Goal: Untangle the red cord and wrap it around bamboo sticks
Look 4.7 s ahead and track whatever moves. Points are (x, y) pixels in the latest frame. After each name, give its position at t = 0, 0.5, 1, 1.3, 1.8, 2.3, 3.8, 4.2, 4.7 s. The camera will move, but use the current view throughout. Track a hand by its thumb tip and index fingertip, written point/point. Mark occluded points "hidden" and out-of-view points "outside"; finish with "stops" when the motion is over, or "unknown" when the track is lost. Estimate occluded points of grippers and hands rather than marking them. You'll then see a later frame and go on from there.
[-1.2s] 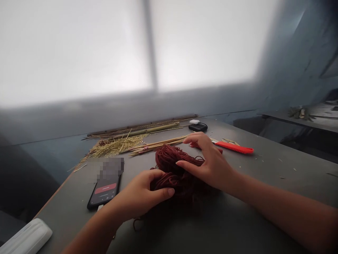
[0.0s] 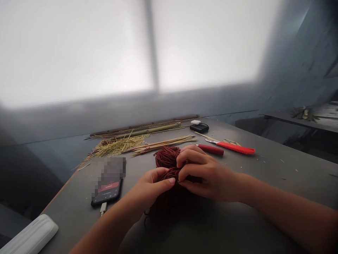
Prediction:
tangled dark red cord bundle: (177, 182) (183, 178) (181, 184) (181, 184) (181, 184) (184, 181) (176, 186) (175, 186) (180, 184)
left hand: (182, 180)/(178, 176) (176, 184)/(178, 180) (147, 156)/(147, 156) (125, 165)/(114, 153) (125, 164)/(118, 154) (180, 186)/(184, 168) (159, 185)/(171, 185) (167, 179)/(170, 169) (181, 181)/(186, 187)
right hand: (181, 180)/(182, 185) (193, 156)/(196, 159) (210, 124)/(222, 116) (191, 143)/(193, 133) (188, 146)/(186, 136) (185, 167)/(185, 167) (184, 184)/(182, 182) (184, 181)/(183, 184) (192, 161)/(192, 163)

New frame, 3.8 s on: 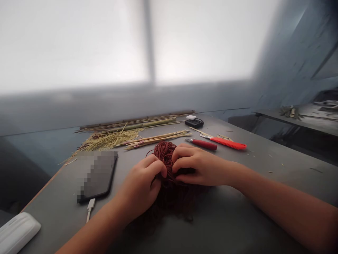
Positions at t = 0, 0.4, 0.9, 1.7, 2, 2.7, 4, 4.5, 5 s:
tangled dark red cord bundle: (169, 181) (168, 181) (172, 179) (173, 180) (170, 179) (182, 175) (180, 190) (175, 191) (175, 192)
left hand: (151, 180)/(163, 180) (159, 174)/(163, 164) (174, 176)/(179, 182) (163, 163)/(164, 167) (155, 155)/(153, 156) (169, 174)/(164, 164) (167, 172)/(174, 163) (161, 173)/(172, 168) (159, 174)/(170, 166)
right hand: (177, 178)/(174, 177) (177, 176)/(175, 179) (186, 156)/(186, 157) (213, 115)/(211, 117) (201, 125)/(195, 122) (183, 141)/(181, 135) (171, 154)/(163, 152) (177, 170)/(174, 172) (173, 172)/(170, 173)

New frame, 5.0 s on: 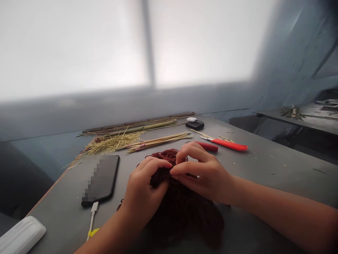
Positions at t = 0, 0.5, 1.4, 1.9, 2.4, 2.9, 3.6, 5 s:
tangled dark red cord bundle: (177, 194) (177, 195) (174, 194) (182, 193) (166, 178) (178, 164) (180, 184) (174, 178)
left hand: (161, 176)/(172, 169) (161, 175)/(170, 167) (164, 177)/(170, 171) (165, 166)/(167, 165) (154, 151)/(152, 150) (134, 148)/(137, 146) (181, 221)/(188, 183) (152, 160)/(154, 156)
right hand: (175, 174)/(171, 175) (184, 173)/(179, 175) (195, 198)/(186, 206) (203, 119)/(202, 114) (177, 188)/(164, 156) (202, 119)/(197, 126) (191, 202)/(181, 189) outside/(207, 218)

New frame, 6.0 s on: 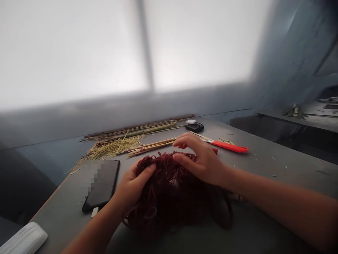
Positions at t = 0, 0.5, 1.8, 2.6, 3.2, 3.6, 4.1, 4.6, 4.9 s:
tangled dark red cord bundle: (173, 189) (176, 192) (171, 188) (178, 190) stops
right hand: (172, 159)/(174, 153) (173, 163)/(174, 164) (179, 165)/(166, 160) (191, 123)/(192, 120) (200, 117)/(201, 96) (219, 97)/(211, 87) (220, 92)/(202, 97) (182, 160)/(177, 167) (194, 117)/(193, 124)

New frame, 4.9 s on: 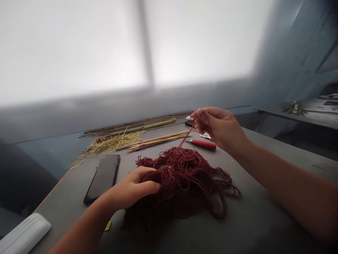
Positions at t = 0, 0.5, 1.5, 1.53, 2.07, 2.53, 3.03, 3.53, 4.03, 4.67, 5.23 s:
tangled dark red cord bundle: (178, 184) (178, 185) (177, 185) (177, 185) (177, 184) (173, 181) (174, 181) (172, 177) (177, 180) (179, 182) (180, 183)
left hand: (160, 189)/(158, 191) (158, 188)/(157, 187) (157, 188)/(157, 187) (157, 188)/(157, 188) (158, 181)/(156, 182) (144, 168)/(142, 175) (138, 165)/(139, 169) (141, 165)/(137, 171) (149, 174)/(154, 158) (170, 172)/(167, 181) (165, 166)/(166, 176)
right hand: (194, 111)/(193, 118) (189, 143)/(191, 140) (185, 130)/(187, 137) (188, 123)/(189, 132) (191, 151)/(184, 148) (207, 94)/(203, 106) (185, 141)/(179, 129) unknown

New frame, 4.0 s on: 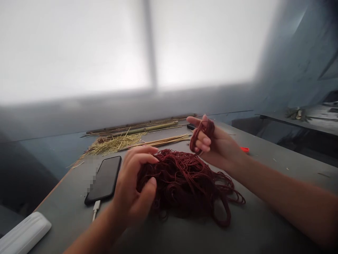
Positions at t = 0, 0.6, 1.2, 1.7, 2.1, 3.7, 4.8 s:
tangled dark red cord bundle: (181, 183) (182, 186) (183, 187) (184, 188) (183, 188) (185, 189) (188, 189)
left hand: (152, 176)/(158, 161) (173, 175)/(169, 184) (168, 169)/(168, 180) (168, 174)/(166, 183) (168, 172)/(161, 188) (173, 180)/(174, 184) (172, 177)/(175, 170)
right hand: (199, 112)/(188, 120) (196, 194)/(180, 165) (186, 145)/(182, 135) (231, 87)/(242, 91) (205, 115)/(189, 124) (191, 154)/(173, 132) (203, 111)/(197, 121)

